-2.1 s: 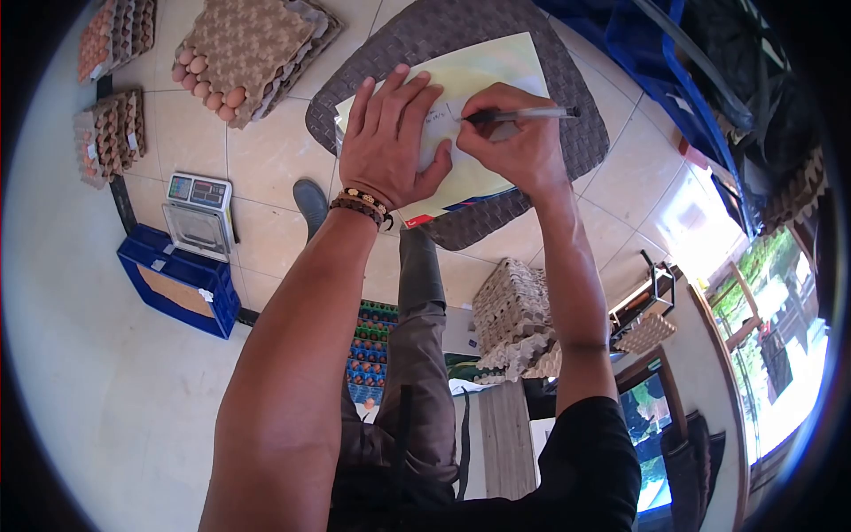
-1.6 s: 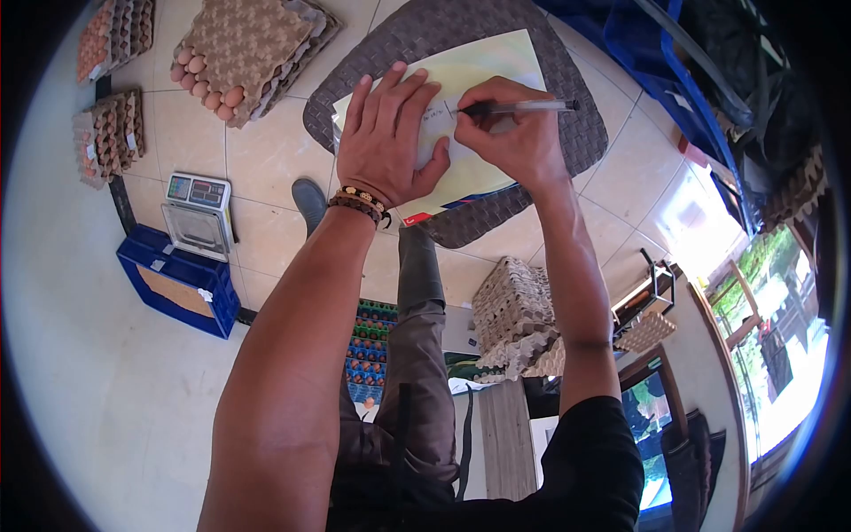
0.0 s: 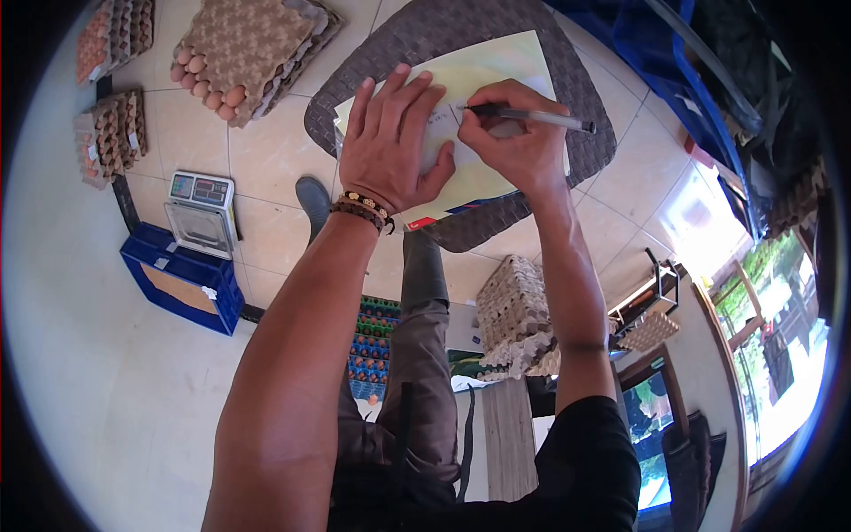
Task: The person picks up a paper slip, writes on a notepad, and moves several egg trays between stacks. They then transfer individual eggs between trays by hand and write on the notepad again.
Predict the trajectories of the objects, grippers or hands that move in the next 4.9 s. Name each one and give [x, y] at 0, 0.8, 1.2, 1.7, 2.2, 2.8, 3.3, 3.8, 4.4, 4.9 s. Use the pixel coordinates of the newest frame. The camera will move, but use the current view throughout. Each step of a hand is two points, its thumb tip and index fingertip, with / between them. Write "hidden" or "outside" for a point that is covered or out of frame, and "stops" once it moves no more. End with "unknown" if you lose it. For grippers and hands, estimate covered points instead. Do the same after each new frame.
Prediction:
pen with black grip: [529, 116] [533, 117] [536, 117] [539, 119] [546, 121] [542, 119] [549, 121] [554, 120] [559, 132] [530, 134]
right hand: [468, 114]/[477, 99] [472, 111]/[481, 100] [472, 111]/[480, 99] [475, 108]/[483, 98] [481, 107]/[491, 96] [482, 107]/[490, 99] [484, 106]/[494, 96] [484, 105]/[497, 96] [487, 115]/[499, 99] [467, 120]/[479, 109]

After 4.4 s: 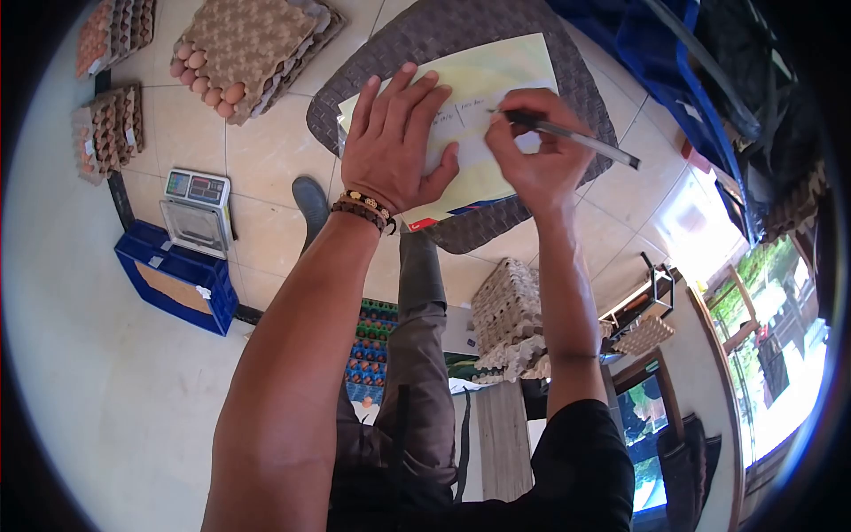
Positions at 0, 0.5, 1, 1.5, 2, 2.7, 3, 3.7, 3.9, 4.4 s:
pen with black grip: [564, 134] [534, 136] [534, 135] [541, 137] [546, 137] [538, 137] [543, 137] [542, 142] [562, 135] [514, 126]
right hand: [493, 116]/[506, 100] [472, 121]/[485, 110] [473, 121]/[485, 110] [477, 120]/[490, 110] [477, 120]/[490, 111] [477, 123]/[489, 111] [477, 118]/[490, 109] [478, 120]/[491, 113] [493, 113]/[506, 107] [489, 181]/[524, 189]

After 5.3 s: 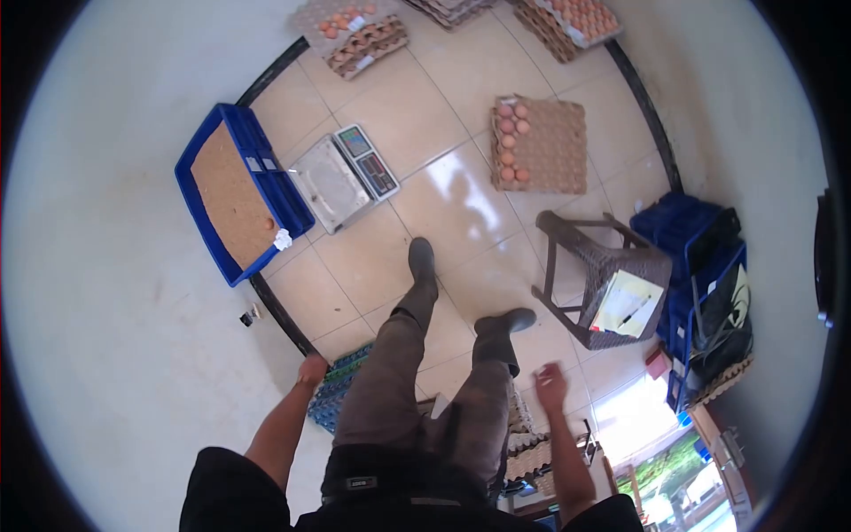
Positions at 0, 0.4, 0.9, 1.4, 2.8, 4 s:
left hand: [327, 359]/[325, 362] [329, 395]/[344, 398] [325, 289]/[347, 293] [311, 267]/[326, 265] [302, 15]/[310, 30] [308, 26]/[307, 36]
right hand: [532, 375]/[542, 369] [468, 347]/[489, 330] [510, 286]/[502, 292] [487, 200]/[489, 217] outside outside

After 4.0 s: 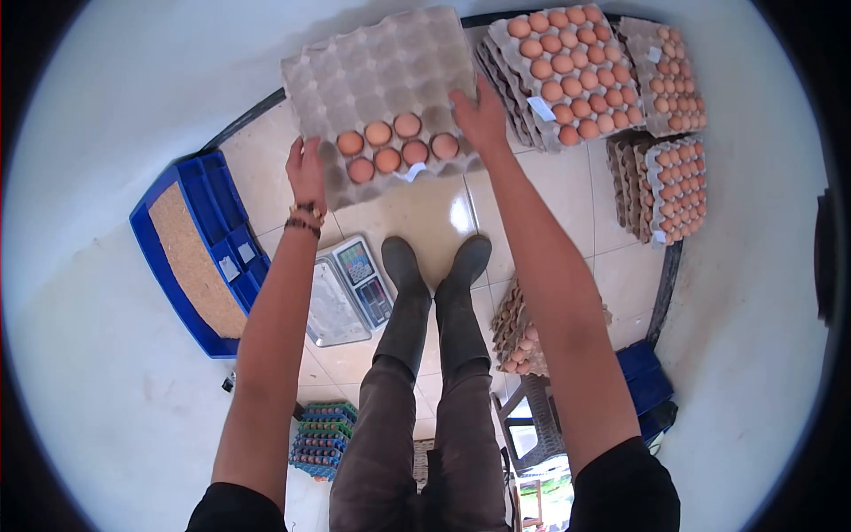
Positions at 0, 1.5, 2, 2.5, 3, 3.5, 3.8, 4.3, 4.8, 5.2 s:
grey egg tray with seven eggs: [383, 106] [387, 114] [468, 258] [475, 224] [475, 214] [461, 211] [461, 211] [461, 211] [461, 211] hidden
brown egg tray with one pale pink egg: hidden hidden [385, 117] [385, 117] [385, 117] [385, 117] [386, 107] [388, 120] [418, 229] [471, 235]
left hand: [315, 137]/[309, 135] [309, 128]/[322, 126] [399, 261]/[392, 250] [426, 223]/[418, 219] [432, 211]/[422, 217] [329, 203]/[328, 199] [328, 113]/[327, 114] [321, 124]/[321, 123] [349, 234]/[354, 229] [418, 234]/[416, 234]
right hand: [455, 91]/[473, 74] [481, 79]/[462, 85] [552, 265]/[529, 261] [537, 217]/[524, 219] [529, 204]/[527, 207] [497, 169]/[501, 164] [434, 82]/[449, 80] [437, 104]/[449, 102] [475, 235]/[483, 226] [526, 233]/[529, 228]

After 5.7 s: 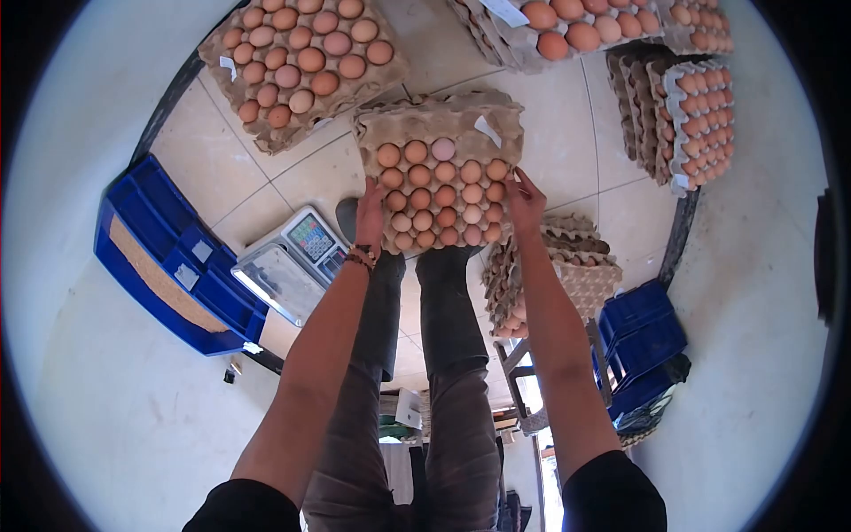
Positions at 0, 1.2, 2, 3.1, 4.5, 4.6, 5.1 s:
left hand: [380, 184]/[371, 179] [462, 134]/[460, 111] [464, 130]/[457, 104] [378, 205]/[363, 199] [204, 92]/[233, 97] [197, 90]/[231, 93] [194, 112]/[225, 106]
right hand: [508, 174]/[513, 169] [455, 235]/[450, 228] [456, 230]/[454, 222] [509, 176]/[507, 173] [347, 17]/[376, 12] [343, 15]/[376, 9] [349, 24]/[369, 19]

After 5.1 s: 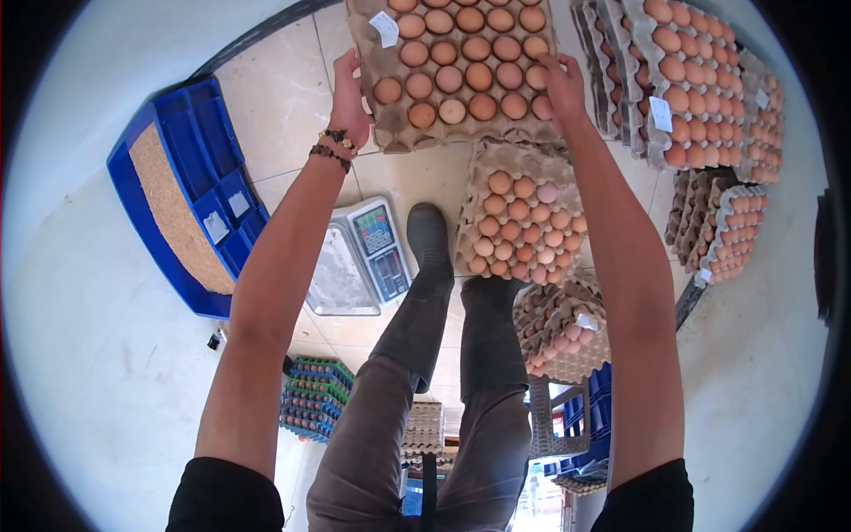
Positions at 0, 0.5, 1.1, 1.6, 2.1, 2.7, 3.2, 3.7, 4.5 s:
nearly full brown egg tray: [459, 56] [501, 191] [517, 256] [525, 229] [525, 220] stops
nearly full grey egg tray: hidden [454, 59] [454, 59] [454, 59] [454, 59] [454, 59] [461, 84] [457, 79] [496, 232]
left hand: [348, 49]/[365, 61] [367, 215]/[393, 197] [431, 268]/[442, 261] [443, 227]/[455, 228] [449, 213]/[454, 209] [364, 184]/[380, 186] [389, 49]/[391, 58] [381, 48]/[384, 57] [421, 256]/[421, 249]
right hand: [539, 54]/[546, 56] [598, 238]/[597, 222] [584, 301]/[589, 289] [591, 272]/[592, 265] [593, 261]/[596, 252] [571, 201]/[576, 187] [526, 45]/[523, 48] [519, 38]/[538, 40] [571, 270]/[586, 255]

